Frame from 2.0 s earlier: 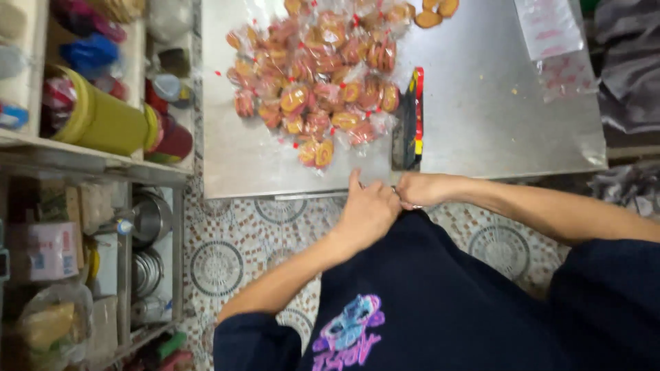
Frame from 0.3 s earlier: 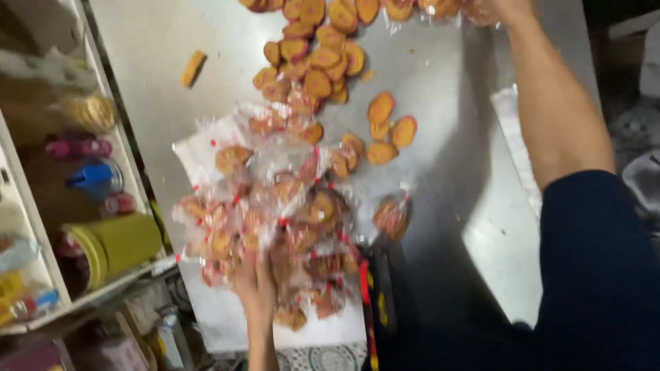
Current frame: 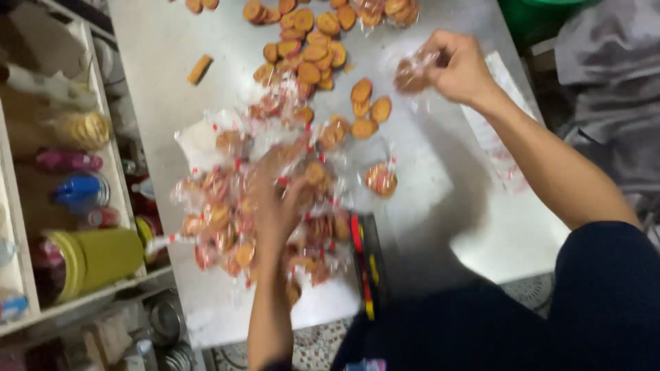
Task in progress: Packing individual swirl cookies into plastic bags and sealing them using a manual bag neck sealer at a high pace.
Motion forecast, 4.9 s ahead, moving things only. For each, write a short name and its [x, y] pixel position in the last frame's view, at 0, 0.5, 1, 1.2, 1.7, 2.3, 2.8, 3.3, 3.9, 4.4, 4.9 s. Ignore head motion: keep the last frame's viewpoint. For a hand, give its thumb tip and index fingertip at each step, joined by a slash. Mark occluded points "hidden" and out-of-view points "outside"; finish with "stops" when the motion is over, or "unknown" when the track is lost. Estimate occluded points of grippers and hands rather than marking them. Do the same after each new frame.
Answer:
clear bag of swirl cookies: [414, 75] outside outside outside outside outside hidden hidden [314, 221] hidden hidden
clear bag of swirl cookies: hidden hidden hidden hidden hidden hidden hidden hidden [404, 34] [361, 343] outside
left hand: [308, 180]/[281, 150] [316, 370]/outside outside outside outside outside [364, 310]/[359, 306] [328, 305]/[327, 315] [334, 199]/[329, 197] [378, 306]/[386, 305] outside
right hand: [417, 69]/[422, 62] [321, 370]/[310, 337] outside outside outside outside [376, 300]/[388, 304] [406, 81]/[414, 71] [406, 23]/[406, 20] [336, 300]/[343, 302] outside

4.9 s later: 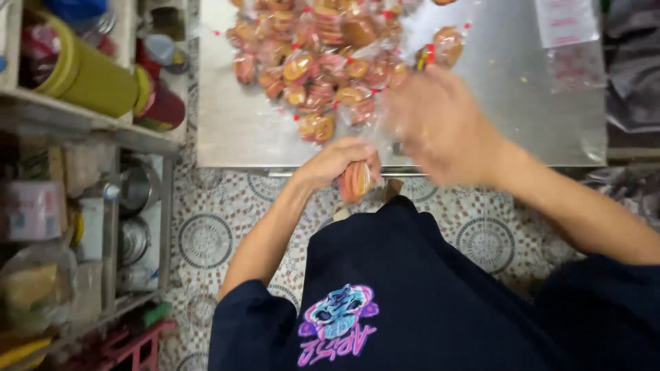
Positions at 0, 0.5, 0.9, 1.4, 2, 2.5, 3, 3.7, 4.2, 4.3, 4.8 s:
clear bag of swirl cookies: [355, 181] [357, 211] [377, 188] [371, 139] [363, 74] [402, 45] [438, 18] stops
clear bag of swirl cookies: hidden hidden hidden hidden outside outside [403, 150] [360, 230] hidden hidden hidden
left hand: [381, 149]/[380, 158] [376, 175]/[371, 184] [429, 128]/[422, 133] [391, 142]/[385, 146] [391, 30]/[386, 31] outside [410, 145]/[411, 146] [382, 219]/[391, 218] [402, 155]/[398, 160] [398, 151]/[400, 158] [429, 113]/[424, 111]
right hand: [388, 117]/[390, 109] [397, 176]/[377, 146] [436, 130]/[434, 140] [461, 54]/[449, 59] outside outside [392, 117]/[397, 100] [393, 211]/[349, 189] [412, 152]/[409, 159] [415, 150]/[406, 141] [438, 107]/[437, 121]

